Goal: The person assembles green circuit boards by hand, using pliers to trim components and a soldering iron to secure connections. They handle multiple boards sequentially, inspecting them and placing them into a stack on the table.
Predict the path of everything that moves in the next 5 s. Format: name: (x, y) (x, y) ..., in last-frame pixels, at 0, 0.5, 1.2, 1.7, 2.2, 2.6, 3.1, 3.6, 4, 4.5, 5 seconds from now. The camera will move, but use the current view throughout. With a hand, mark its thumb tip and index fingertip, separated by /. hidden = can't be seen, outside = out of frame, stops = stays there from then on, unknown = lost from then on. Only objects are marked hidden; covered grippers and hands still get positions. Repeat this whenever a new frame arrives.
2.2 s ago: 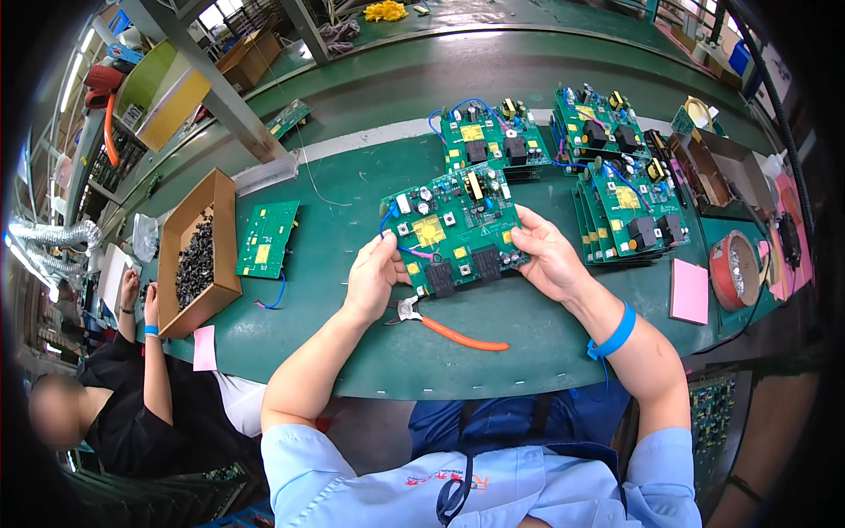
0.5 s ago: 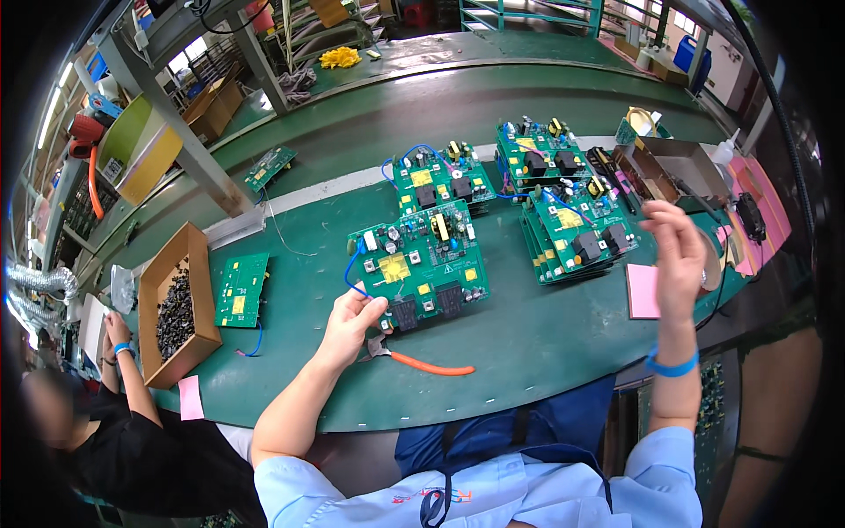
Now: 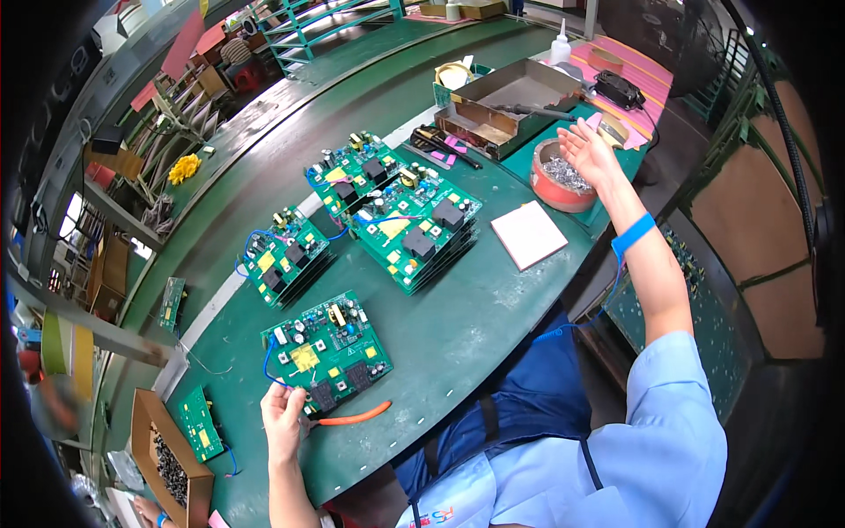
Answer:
green circuit board with blue wire: (326, 352) (322, 353) (324, 353) (322, 353) (324, 350) (323, 352) (323, 352) (322, 351) (322, 352) (373, 354) (372, 357)
soldering iron with dark handle: (552, 114) (548, 100) (532, 107) (566, 143) (391, 343) (384, 337) (384, 336) (393, 327) (435, 298) (463, 303) (453, 323)
left hand: (300, 390)/(299, 376) (302, 386)/(301, 376) (297, 383)/(296, 371) (303, 381)/(300, 364) (305, 378)/(305, 363) (304, 378)/(305, 363) (304, 377)/(304, 361) (304, 376)/(305, 362) (304, 377)/(306, 366) (342, 362)/(340, 359) (209, 373)/(208, 364)
right hand: (577, 117)/(566, 125) (573, 93)/(561, 96) (516, 107)/(517, 109) (583, 136)/(571, 133) (406, 351)/(394, 338) (388, 340)/(381, 331) (387, 338)/(382, 329) (404, 323)/(397, 313) (467, 287)/(454, 270) (500, 293)/(484, 275) (482, 310)/(471, 297)

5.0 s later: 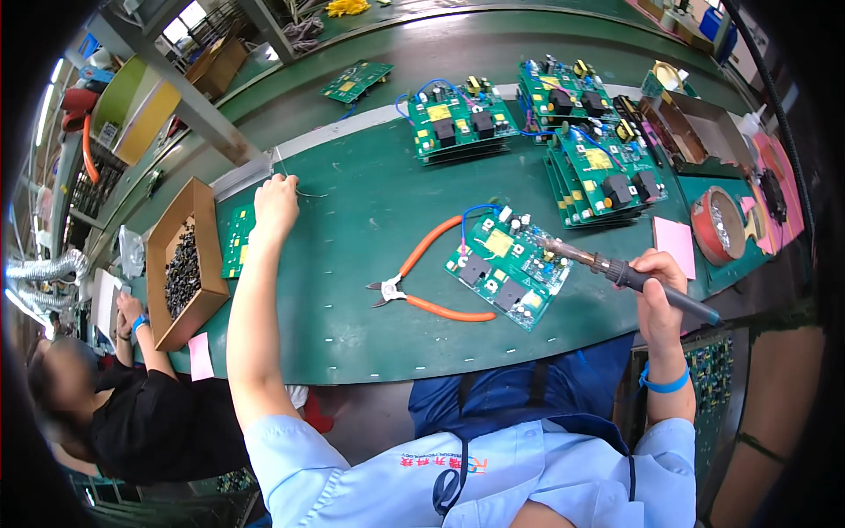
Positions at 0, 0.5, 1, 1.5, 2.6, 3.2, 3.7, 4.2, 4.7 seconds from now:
green circuit board with blue wire: (510, 264) (510, 264) (510, 264) (510, 264) (518, 263) (514, 262) (452, 97) (463, 107) (464, 111)
soldering iron with dark handle: (634, 279) (613, 281) (590, 279) (578, 274) (729, 267) (728, 165) stops
thin silver solder wire: (294, 190) (306, 151) (374, 193) (384, 184) (351, 169) stops
left hand: (292, 193)/(296, 184) (346, 177)/(346, 174) (444, 253)/(460, 248) (447, 249)/(467, 244) (450, 294)/(478, 266) (466, 293)/(484, 263) (427, 145)/(421, 110) (443, 137)/(434, 105) (395, 77)/(390, 75)
right hand: (650, 284)/(636, 267) (621, 279)/(614, 268) (584, 270)/(580, 268) (573, 267)/(571, 267) (724, 262)/(731, 260) (749, 170)/(732, 166) (688, 178)/(683, 162) (459, 316)/(459, 309) (469, 317)/(472, 310)

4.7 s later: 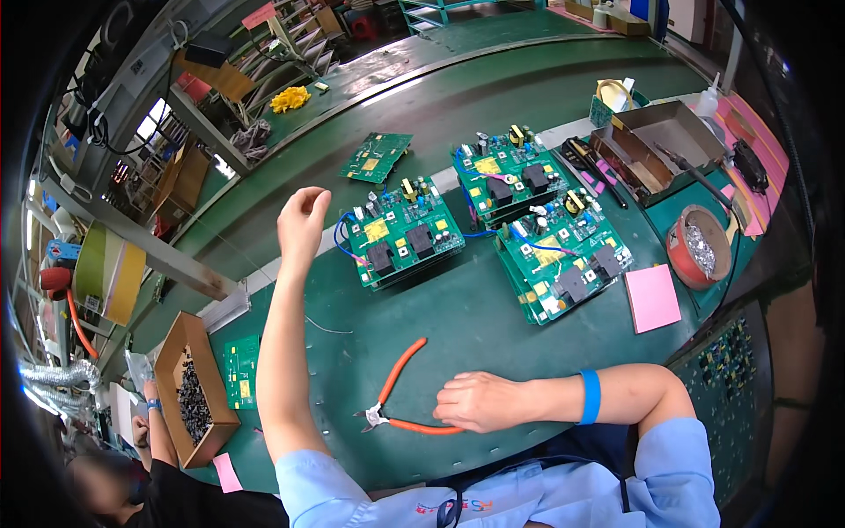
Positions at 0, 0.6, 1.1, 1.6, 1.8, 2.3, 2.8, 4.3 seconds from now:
green circuit board with blue wire: (376, 157) (385, 152) (379, 154) (382, 151) (382, 159) (276, 163) (280, 270) (420, 306)
orange-handled cutting pliers: (399, 408) (399, 408) (399, 408) (399, 408) (399, 408) (399, 408) (396, 411) (333, 435)
left hand: (329, 201)/(325, 198) (394, 182)/(380, 158) (374, 180)/(350, 166) (351, 159)/(356, 157) (351, 162)/(359, 164) (253, 193)/(260, 189) (246, 324)/(260, 303) (372, 344)/(396, 333)
right hand: (450, 424)/(452, 417) (450, 427)/(457, 423) (452, 428)/(452, 423) (451, 427)/(452, 423) (450, 427)/(451, 422) (443, 428)/(443, 419) (406, 369)/(400, 360) (484, 283)/(452, 286)

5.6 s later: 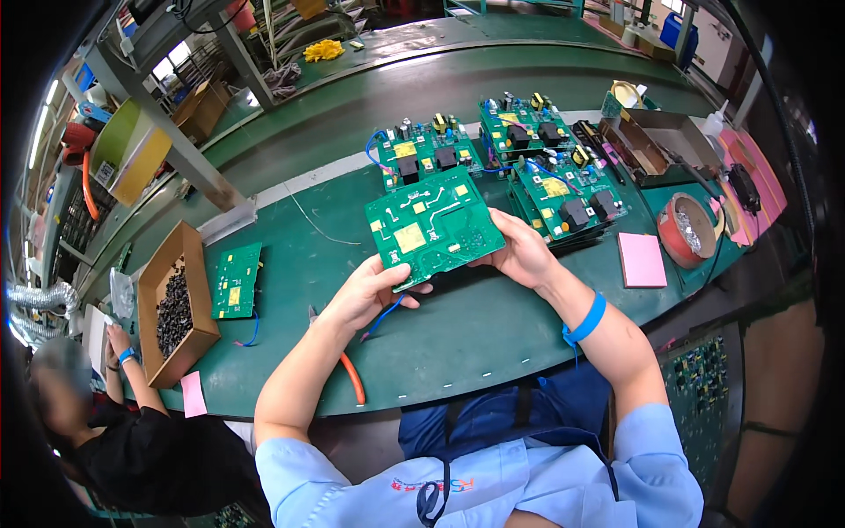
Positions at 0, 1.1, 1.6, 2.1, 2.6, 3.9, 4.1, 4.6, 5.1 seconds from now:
green circuit board with blue wire: (434, 227) (434, 238) (438, 236) (437, 252) (322, 211) (277, 243) (297, 247) (300, 250) (316, 254)
orange-handled cutting pliers: (342, 356) (342, 356) (342, 356) (342, 356) (342, 356) (412, 302) (423, 343) (415, 246) (402, 270)
left hand: (407, 266)/(422, 253) (420, 277)/(427, 266) (423, 278)/(429, 263) (411, 268)/(429, 255) (297, 240)/(316, 211) (275, 262)/(288, 250) (292, 268)/(296, 254) (296, 271)/(298, 258) (319, 277)/(318, 260)
right hand: (495, 209)/(466, 212) (492, 211)/(466, 220) (495, 206)/(466, 217) (494, 212)/(467, 219) (405, 320)/(398, 305) (444, 314)/(429, 280) (463, 343)/(434, 321) (453, 267)/(434, 222) (441, 278)/(420, 247)

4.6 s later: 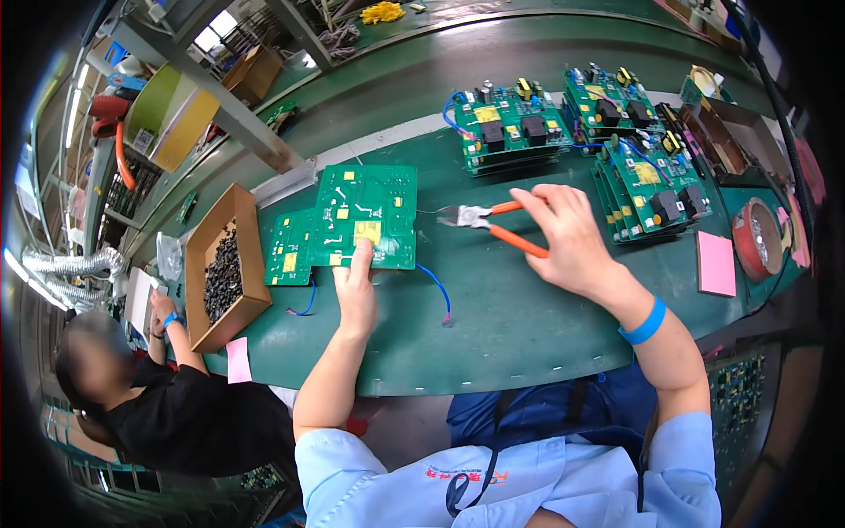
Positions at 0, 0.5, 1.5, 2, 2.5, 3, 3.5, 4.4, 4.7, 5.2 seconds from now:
green circuit board with blue wire: (366, 216) (383, 223) (404, 225) (464, 251) (471, 223) (472, 237) (479, 239) stops
orange-handled cutting pliers: (498, 222) (481, 247) (470, 351) (470, 351) (472, 344) (362, 323) stops
left hand: (361, 240)/(363, 225) (387, 248)/(385, 228) (367, 248)/(374, 223) (420, 263)/(442, 239) (479, 373)/(484, 359) (419, 279)/(407, 249) (457, 255)/(440, 222) (455, 258)/(445, 216) (457, 247)/(445, 211) (465, 232)/(421, 191)
right hand: (533, 247)/(519, 196) (519, 258)/(501, 222) (494, 319)/(477, 286) (506, 287)/(486, 262) (521, 265)/(501, 252) (522, 275)/(502, 265) (524, 280)/(506, 266) (525, 280)/(506, 267) (526, 279)/(507, 267) (520, 289)/(502, 280)

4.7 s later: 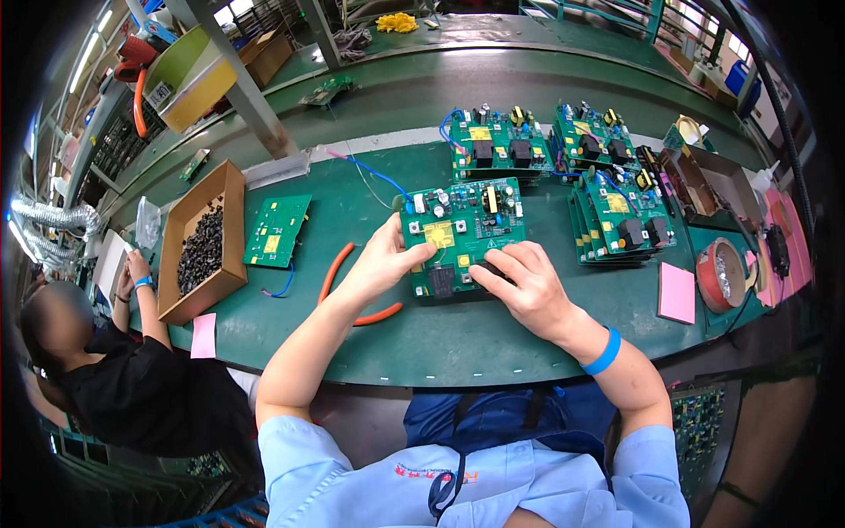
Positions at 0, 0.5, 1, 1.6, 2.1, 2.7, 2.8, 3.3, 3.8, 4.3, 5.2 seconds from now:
green circuit board with blue wire: (463, 236) (461, 241) (451, 257) (510, 247) (511, 237) (517, 219) stops
green circuit board with blue wire: (276, 231) (276, 231) (276, 231) (283, 230) (315, 236) (390, 228) (419, 223) (463, 247) (474, 272) (463, 250) (309, 251)
left hand: (437, 247)/(430, 214) (446, 236)/(410, 193) (387, 250)/(375, 219) (274, 222)/(254, 215) (293, 215)/(293, 207) (352, 180)/(369, 175) (372, 182)/(389, 178) (348, 192)/(418, 209) (420, 241)/(437, 228) (394, 224)/(417, 218) (238, 255)/(264, 235)
right hand: (497, 285)/(482, 270) (490, 293)/(475, 282) (488, 302)/(474, 285) (534, 289)/(523, 263) (531, 277)/(524, 248) (478, 251)/(463, 222) (474, 273)/(459, 227) (536, 205)/(500, 201) (521, 206)/(493, 216) (524, 204)/(499, 204) (386, 339)/(346, 284)

